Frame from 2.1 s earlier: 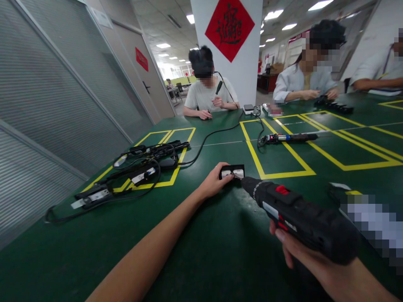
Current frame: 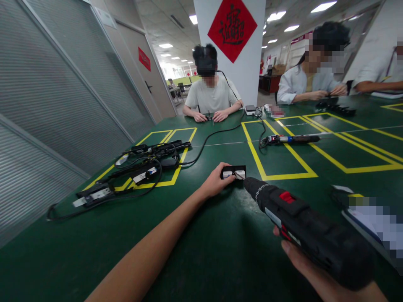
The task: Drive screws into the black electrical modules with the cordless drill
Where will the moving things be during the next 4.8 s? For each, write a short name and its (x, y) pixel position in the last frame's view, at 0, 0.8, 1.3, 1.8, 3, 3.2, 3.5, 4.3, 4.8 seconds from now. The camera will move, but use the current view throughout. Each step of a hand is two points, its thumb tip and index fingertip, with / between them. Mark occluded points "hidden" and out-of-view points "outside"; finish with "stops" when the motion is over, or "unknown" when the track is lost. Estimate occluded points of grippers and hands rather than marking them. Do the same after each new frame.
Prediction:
black and red cordless drill: (309, 230) (308, 228) (308, 227) (306, 227) (305, 226) (304, 225) (301, 227) (300, 226) (300, 220)

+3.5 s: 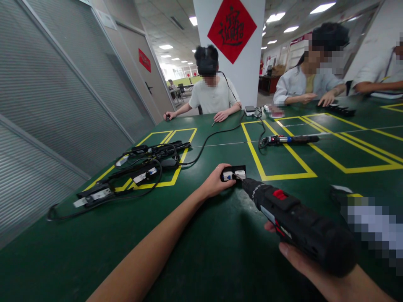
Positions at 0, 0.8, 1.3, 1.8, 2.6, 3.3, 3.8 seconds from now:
black and red cordless drill: (300, 226) (299, 224) (298, 219) (299, 219) (302, 217) (300, 218) (299, 219)
right hand: (280, 235)/(272, 214) (275, 232)/(268, 228) (275, 228)/(270, 221) (275, 230)/(269, 227) (284, 229)/(275, 236) (281, 231)/(272, 229) (273, 231)/(269, 219)

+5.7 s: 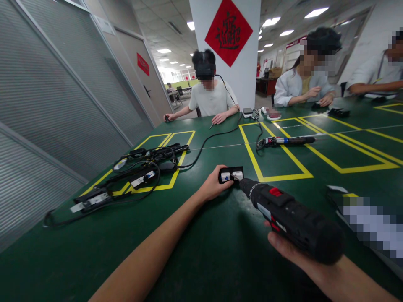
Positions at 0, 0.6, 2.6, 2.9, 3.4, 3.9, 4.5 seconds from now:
right hand: (269, 231)/(261, 218) (273, 231)/(268, 213) unknown

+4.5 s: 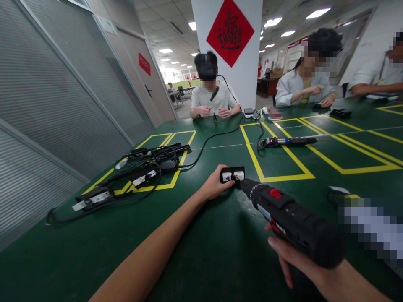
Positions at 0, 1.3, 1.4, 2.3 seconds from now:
right hand: (268, 239)/(261, 226) (269, 236)/(271, 245) (269, 236)/(272, 247) (271, 236)/(263, 230)

